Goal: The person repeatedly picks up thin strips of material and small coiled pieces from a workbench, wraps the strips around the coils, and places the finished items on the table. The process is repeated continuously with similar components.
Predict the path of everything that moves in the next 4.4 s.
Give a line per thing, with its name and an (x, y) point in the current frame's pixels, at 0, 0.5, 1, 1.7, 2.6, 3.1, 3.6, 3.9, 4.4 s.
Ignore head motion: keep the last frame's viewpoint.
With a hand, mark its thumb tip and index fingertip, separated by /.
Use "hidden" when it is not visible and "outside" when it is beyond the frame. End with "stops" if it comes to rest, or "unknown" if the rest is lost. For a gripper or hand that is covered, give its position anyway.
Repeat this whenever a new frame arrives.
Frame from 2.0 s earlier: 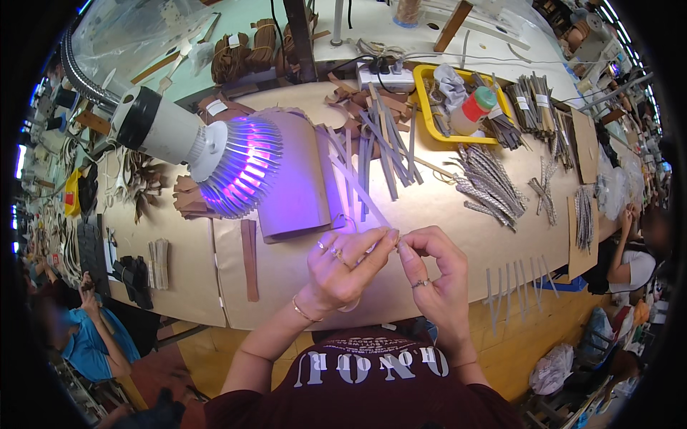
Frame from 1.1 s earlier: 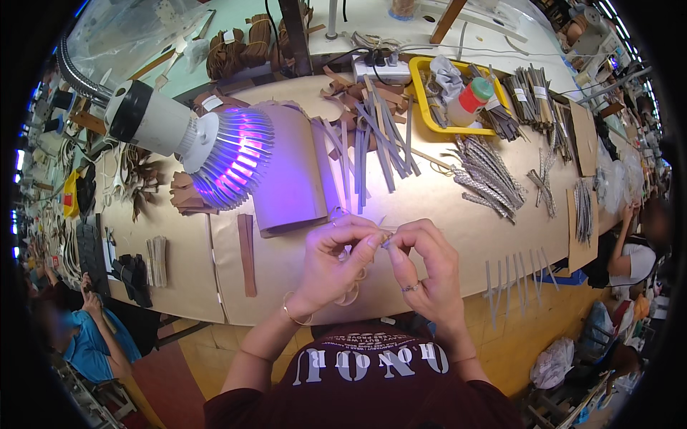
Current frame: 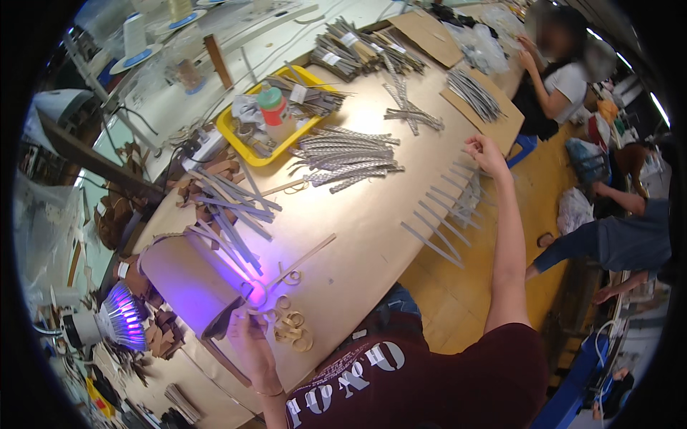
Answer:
thin grey strip: (483, 164) (487, 163) (467, 174) stops
thin grey strip: hidden hidden hidden hidden hidden (246, 194) (247, 193) (280, 277) (234, 293)
left hand: (243, 310)/(252, 312) (277, 327)/(275, 326) (255, 329)/(249, 319) (253, 318)/(249, 312) (261, 318)/(256, 311) (265, 315)/(258, 308) (264, 315)/(256, 307) (256, 296)/(242, 283) (261, 307)/(247, 299)
right hand: (465, 149)/(467, 146) (473, 147)/(488, 133) (237, 205)/(242, 193) (224, 186)/(229, 178) (235, 194)/(245, 191) (237, 182)/(243, 173) (238, 175)/(249, 176) (261, 265)/(264, 264) (272, 310)/(268, 304)

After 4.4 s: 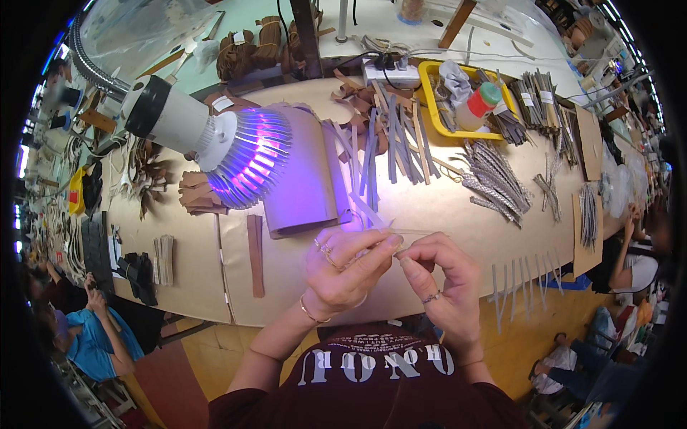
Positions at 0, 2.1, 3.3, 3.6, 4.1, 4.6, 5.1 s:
thin grey strip: (376, 221) (398, 259) (395, 259) (395, 277) (534, 293) (505, 293) (501, 296)
left hand: (383, 250)/(394, 237) (388, 267)/(399, 253) (374, 236)/(388, 238) (354, 237)/(367, 240) (325, 239)/(335, 246) (354, 281)/(358, 279) (337, 266)/(327, 262)
right hand: (405, 264)/(405, 255) (403, 267)/(401, 262) (405, 276)/(406, 257) (394, 303)/(396, 293) (522, 295)/(520, 287) (486, 278)/(505, 280) (392, 176)/(407, 176)

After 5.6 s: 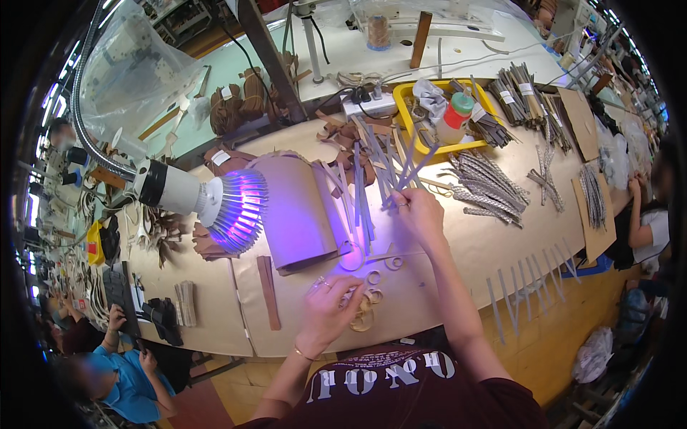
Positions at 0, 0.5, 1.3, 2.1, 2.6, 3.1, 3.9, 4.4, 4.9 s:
thin grey strip: hidden hidden hidden hidden hidden (388, 173) (405, 181) (379, 248) (375, 250)
long tan backing paper strip: (397, 254) (397, 254) (397, 254) (397, 254) (397, 254) (404, 255) (405, 299) stops
left hand: (362, 286)/(359, 284) (385, 278)/(381, 274) (375, 191)/(367, 194) (366, 281)/(366, 271) (371, 252)/(369, 238) (386, 264)/(383, 254) (374, 318)/(380, 292) (369, 256)/(363, 236) (379, 272)/(384, 254)
right hand: (396, 195)/(402, 206) (396, 200)/(400, 202) (408, 196)/(417, 193) (354, 203)/(371, 198) (390, 185)/(397, 191) (387, 179)/(401, 179) (408, 196)/(404, 194) (397, 252)/(398, 242) (396, 273)/(393, 270)

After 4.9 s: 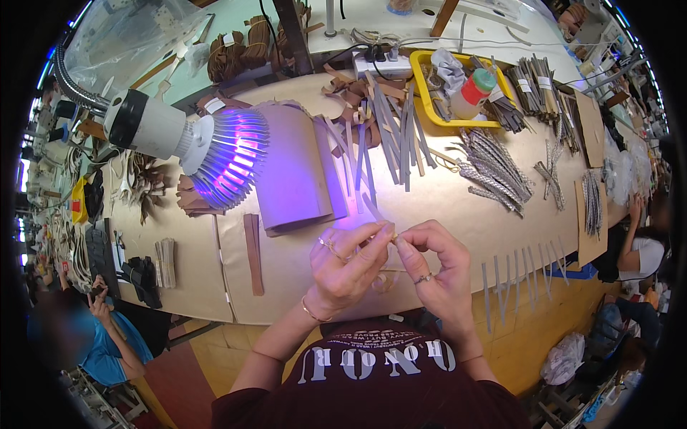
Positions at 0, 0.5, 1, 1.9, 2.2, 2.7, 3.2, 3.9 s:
thin grey strip: (379, 218) (381, 220) (392, 231) (385, 237) (392, 241) (449, 266) (397, 287) (501, 283)
left hand: (379, 242)/(389, 224) (380, 245)/(391, 226) (383, 246)/(393, 224) (378, 235)/(385, 225) (352, 213)/(365, 214) (353, 213)/(365, 224) (339, 218)/(344, 224) (352, 240)/(360, 249)
right hand: (400, 246)/(398, 243) (404, 243)/(400, 241) (398, 240)/(402, 234) (393, 240)/(395, 229) (410, 265)/(413, 245) (455, 296)/(451, 263) (429, 303)/(427, 296) (494, 267)/(498, 273)

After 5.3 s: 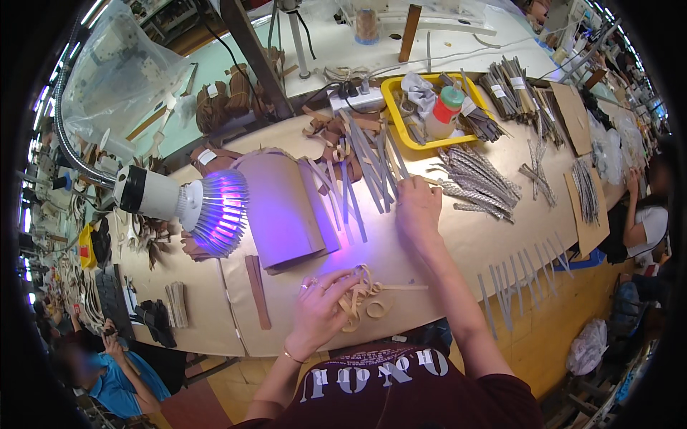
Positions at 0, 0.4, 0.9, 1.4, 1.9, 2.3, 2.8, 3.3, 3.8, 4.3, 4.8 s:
thin grey strip: (384, 163) (388, 181) (395, 278) (358, 256) (391, 284) (394, 285) (387, 285) (388, 291) (390, 290) (387, 289) (384, 284)
left hand: (344, 297)/(357, 277) (341, 275)/(350, 250) (378, 292)/(391, 265) (356, 268)/(362, 248) (372, 291)/(382, 277) (379, 296)/(387, 281) (383, 293)/(383, 278) (375, 297)/(382, 290) (378, 295)/(384, 290) (374, 295)/(380, 290) (373, 287)/(374, 282)
right hand: (403, 190)/(404, 188) (415, 217)/(411, 216) (404, 275)/(398, 273) (372, 336)/(379, 319) (398, 294)/(391, 288) (401, 291)/(393, 291) (393, 290)/(392, 285) (394, 300)/(387, 296) (395, 297)/(391, 295) (393, 297)/(387, 296) (389, 289)/(389, 285)

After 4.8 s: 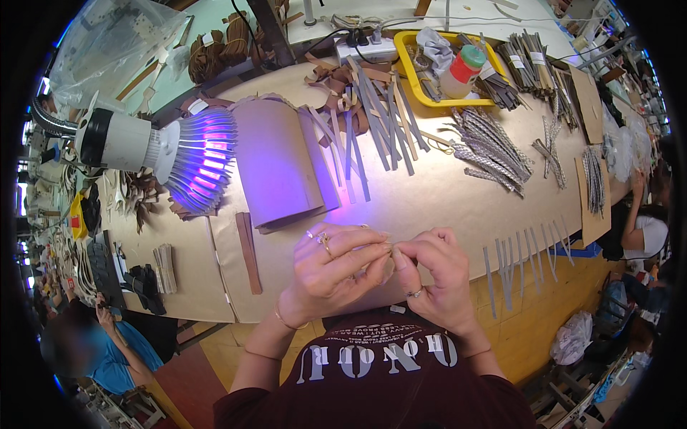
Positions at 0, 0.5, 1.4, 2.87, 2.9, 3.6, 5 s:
thin grey strip: (391, 250) (388, 250) (381, 252) (565, 238) (564, 237) (568, 237) (580, 237)
left hand: (378, 253)/(381, 248) (375, 252)/(381, 245) (358, 228)/(372, 231) (356, 257)/(354, 256) (355, 258)/(352, 257) (347, 248)/(344, 250) (387, 281)/(373, 235)
right hand: (396, 257)/(397, 252) (392, 257)/(393, 249) (383, 262)/(383, 243) (563, 223)/(572, 239) (564, 223)/(571, 238) (560, 218)/(566, 221) (426, 170)/(431, 159)

